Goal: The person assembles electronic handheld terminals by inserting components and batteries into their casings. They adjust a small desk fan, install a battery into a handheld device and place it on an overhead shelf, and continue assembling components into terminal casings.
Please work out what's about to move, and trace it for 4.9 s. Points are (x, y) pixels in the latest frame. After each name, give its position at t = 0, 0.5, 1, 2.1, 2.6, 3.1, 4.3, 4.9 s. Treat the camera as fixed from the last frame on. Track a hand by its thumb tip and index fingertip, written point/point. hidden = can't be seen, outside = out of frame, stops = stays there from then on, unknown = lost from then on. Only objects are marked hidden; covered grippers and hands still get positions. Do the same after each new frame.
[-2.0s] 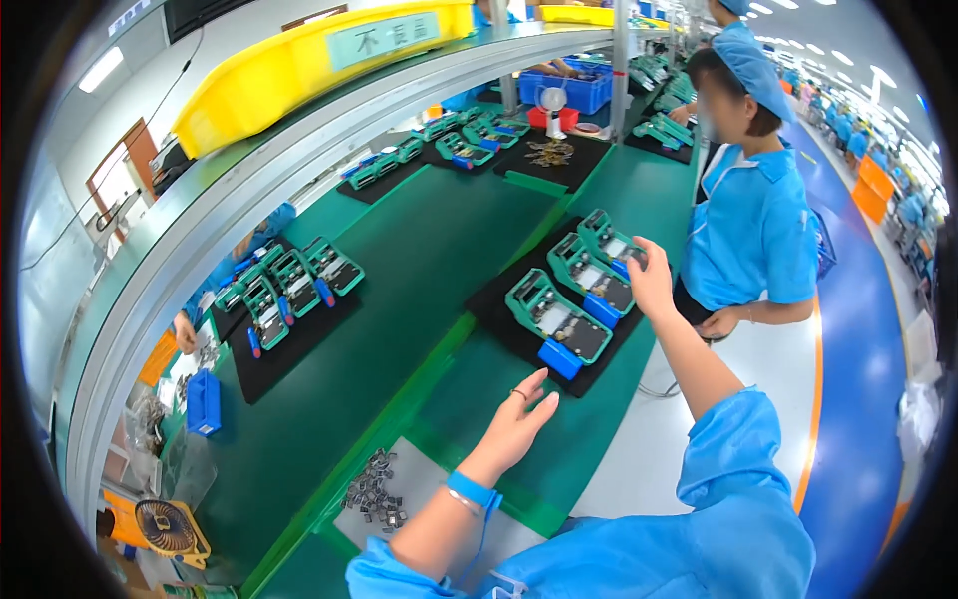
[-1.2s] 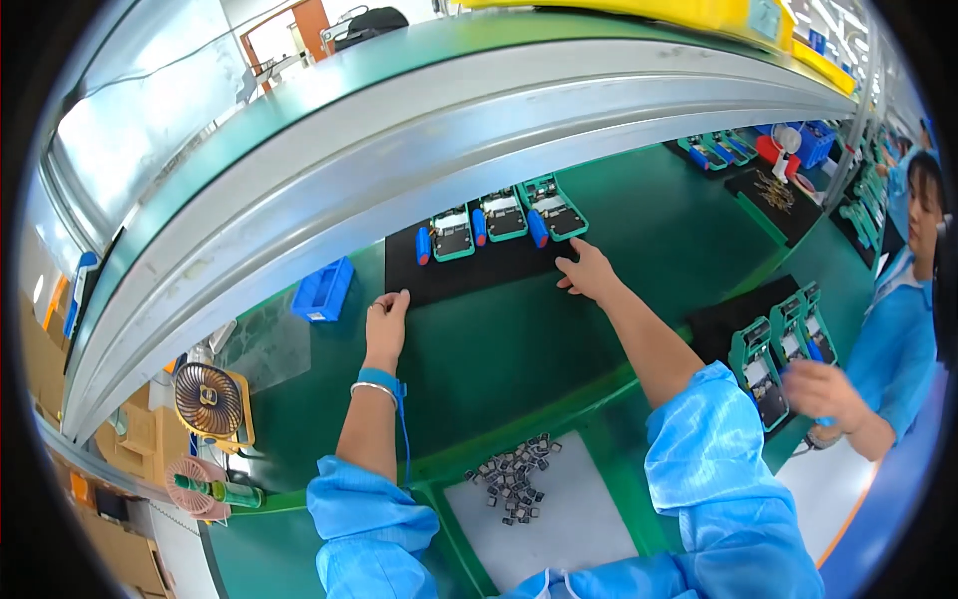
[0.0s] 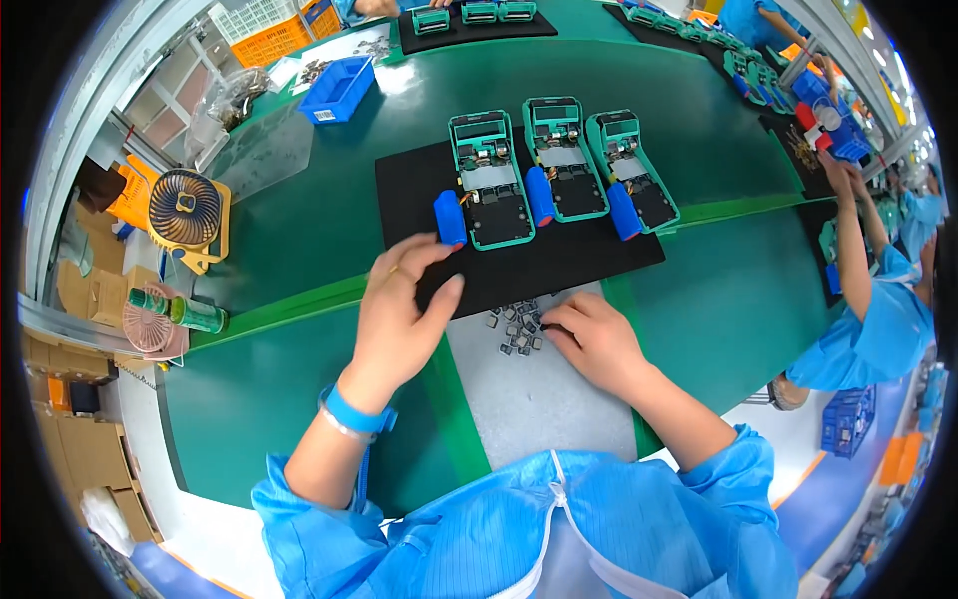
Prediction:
green terminal casing with blue battery: (491, 180) (478, 176) (454, 193) (457, 189) (457, 189) (456, 189) (449, 185) (459, 191)
small metal component: (542, 325) (547, 329) (500, 211) hidden hidden hidden hidden hidden
left hand: (454, 287)/(446, 250) (511, 249)/(494, 202) (503, 272)/(478, 222) (514, 267)/(485, 221) stops
right hand: (554, 335)/(553, 323) (572, 343)/(564, 331) (520, 226)/(518, 219) (496, 200)/(496, 195) (493, 204)/(492, 197) (511, 199)/(489, 187) (496, 223)/(480, 193) (493, 186)/(488, 176)

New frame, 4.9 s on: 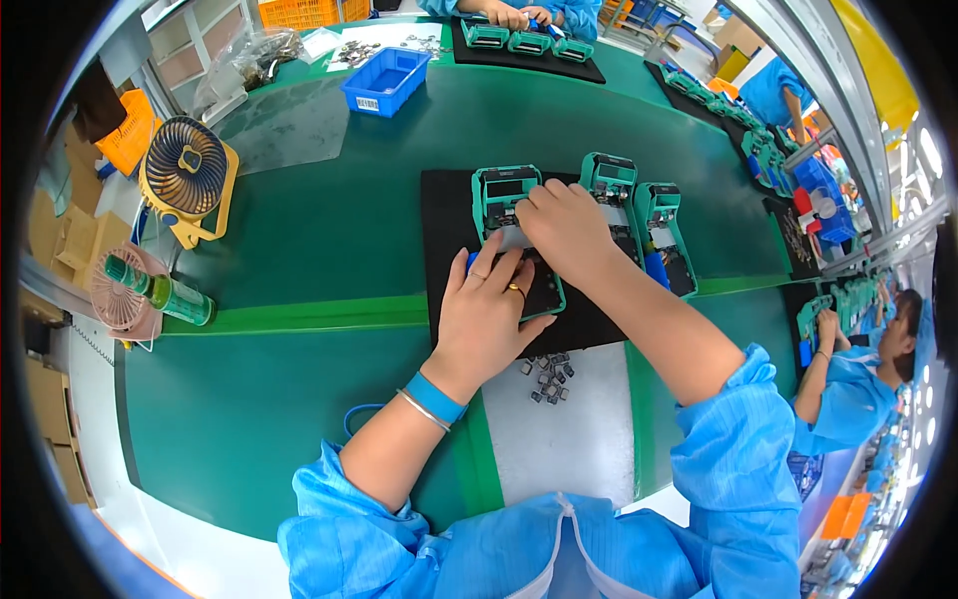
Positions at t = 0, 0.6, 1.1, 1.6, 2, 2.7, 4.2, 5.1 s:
green terminal casing with blue battery: (515, 240) (492, 233) stops
green terminal casing with blue battery: (612, 207) (612, 207) (601, 209) (567, 233) stops
green terminal casing with blue battery: (665, 238) (665, 238) (665, 238) (665, 238) (665, 238) (665, 238) (665, 238) (613, 231)
small metal component: hidden (559, 360) (574, 366) (571, 372) (597, 296) hidden hidden hidden
small metal component: hidden hidden hidden hidden hidden hidden (560, 395) (636, 330)
left hand: (541, 317)/(526, 269) (524, 299)/(517, 249) (624, 279)/(628, 235) (581, 307)/(590, 263) (579, 310)/(584, 268) (588, 313)/(585, 272) (581, 308)/(580, 259) (629, 301)/(628, 253)
right hand: (537, 230)/(536, 221) (575, 375)/(569, 366) (585, 374)/(588, 371) (591, 392)/(590, 385) (610, 307)/(612, 308) (584, 239)/(585, 231) (568, 405)/(571, 391) (649, 340)/(649, 335)

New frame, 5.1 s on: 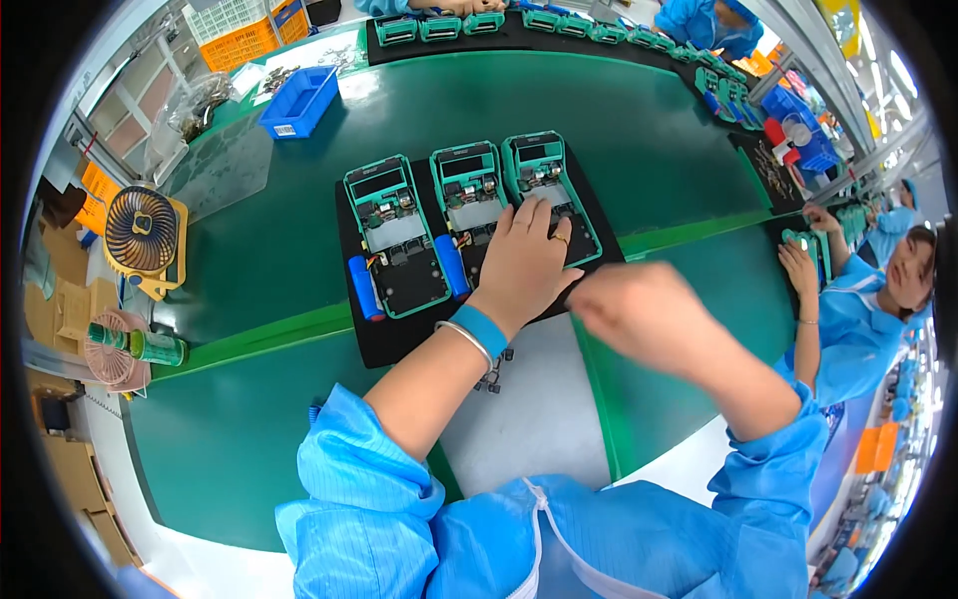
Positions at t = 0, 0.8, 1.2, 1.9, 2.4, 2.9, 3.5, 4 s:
black tray mat carrying terminals: (476, 252) (476, 252) (476, 252) (476, 252) (485, 233) (617, 273) (644, 308) (647, 271)
green terminal casing with blue battery: (395, 237) (395, 237) (395, 237) (395, 237) (391, 227) (527, 239) (615, 303) (641, 291)
green terminal casing with blue battery: (474, 214) (474, 214) (474, 214) (474, 214) (460, 207) (596, 238) (676, 292) (695, 287)
green terminal casing with blue battery: (551, 198) (559, 203) (554, 202) (534, 202) (526, 195) (658, 236) (721, 284) (729, 274)
left hand: (574, 269)/(566, 219) (579, 278)/(572, 229) (575, 278)/(570, 230) (325, 303)/(322, 281) (316, 304)/(311, 284) (437, 305)/(427, 283) (576, 402)/(568, 362) (493, 429)/(511, 414)
right hand: (587, 312)/(586, 307) (581, 213)/(582, 209) (573, 196)/(574, 188) (633, 251)/(634, 248) (597, 258)/(599, 245) (689, 301)/(690, 281) (739, 363)/(756, 348) (485, 313)/(474, 288)

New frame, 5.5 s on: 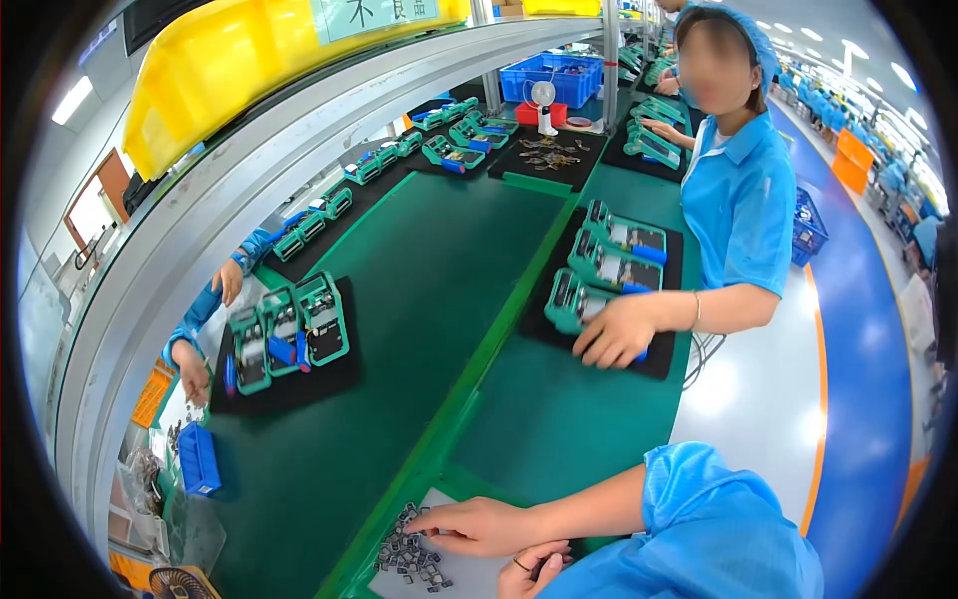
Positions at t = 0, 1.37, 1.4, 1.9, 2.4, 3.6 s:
black tray mat carrying terminals: (287, 352) (315, 436) (314, 439) (364, 506) stops
green terminal casing with blue battery: (249, 350) (270, 454) (273, 460) (337, 549) (328, 541) hidden
left hand: (560, 553)/(568, 541) (295, 503)/(269, 489) (302, 511)/(274, 496) (368, 576)/(328, 563) (383, 531)/(350, 520) unknown
right hand: (437, 541)/(408, 526) (383, 398)/(388, 374) (388, 405)/(392, 381) (455, 500)/(447, 494) (452, 546)/(446, 541) (465, 547)/(454, 546)

